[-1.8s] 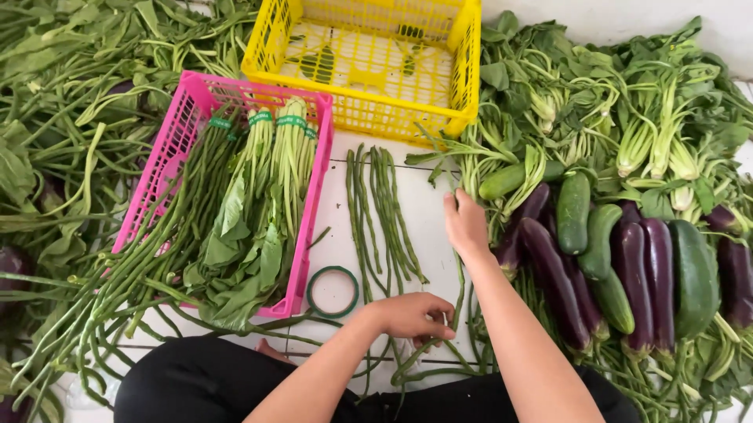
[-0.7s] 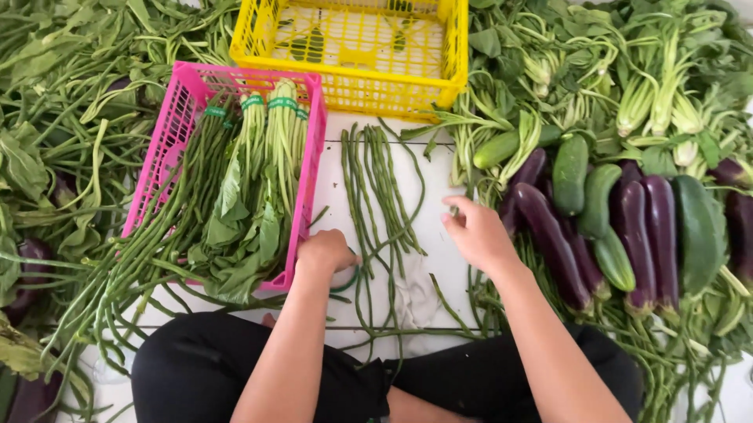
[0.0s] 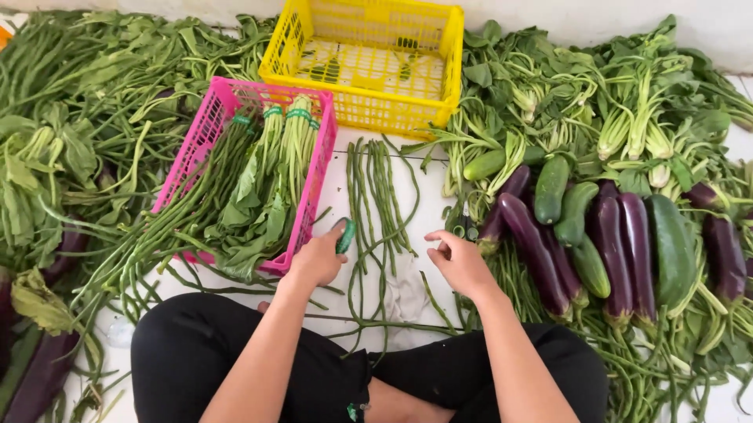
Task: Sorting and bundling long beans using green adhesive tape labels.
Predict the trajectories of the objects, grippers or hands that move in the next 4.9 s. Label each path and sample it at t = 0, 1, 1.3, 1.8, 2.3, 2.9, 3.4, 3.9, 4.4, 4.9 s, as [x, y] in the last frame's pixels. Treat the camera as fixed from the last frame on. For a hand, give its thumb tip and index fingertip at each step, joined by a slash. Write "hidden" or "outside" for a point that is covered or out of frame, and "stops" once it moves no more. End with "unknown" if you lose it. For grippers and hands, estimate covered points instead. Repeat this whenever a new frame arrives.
green adhesive tape roll: [344, 236] [387, 237] [389, 235] [385, 235] [387, 234] [392, 233] [393, 229] [392, 228] [384, 232] [377, 238]
left hand: [343, 258]/[341, 233] [375, 241]/[375, 262] [373, 243]/[381, 260] [369, 243]/[384, 254] [371, 239]/[382, 252] [374, 236]/[380, 253] [375, 237]/[383, 250] [368, 245]/[394, 248] [368, 228]/[392, 251] [380, 248]/[370, 259]
right hand: [431, 255]/[425, 241] [391, 244]/[388, 235] [397, 241]/[389, 232] [395, 243]/[391, 233] [392, 247]/[388, 234] [389, 244]/[384, 229] [394, 241]/[387, 226] [399, 241]/[395, 229] [394, 242]/[390, 229] [383, 255]/[379, 239]

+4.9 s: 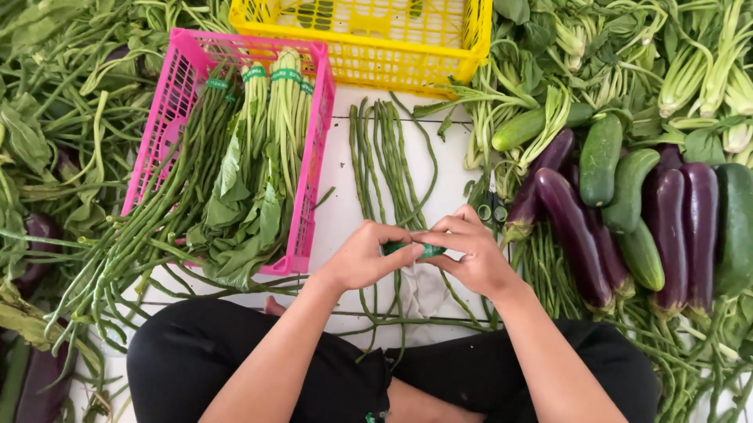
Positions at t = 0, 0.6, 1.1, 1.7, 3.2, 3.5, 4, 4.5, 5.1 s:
green adhesive tape roll: [414, 249] [413, 255] [410, 256] [416, 254] [418, 264] [418, 266] [424, 262] [437, 261] [430, 247]
left hand: [416, 255]/[403, 268] [405, 258]/[389, 274] [407, 259]/[384, 272] [404, 269]/[398, 275] [403, 263]/[395, 280] [399, 266]/[402, 283] [401, 268]/[416, 282] [426, 277]/[437, 283] [415, 252]/[417, 277]
right hand: [417, 258]/[412, 240] [412, 262]/[408, 245] [411, 263]/[410, 247] [415, 260]/[415, 245] [409, 273]/[413, 258] [409, 276]/[413, 260] [419, 266]/[419, 243] [439, 240]/[433, 223] [434, 241]/[427, 219]

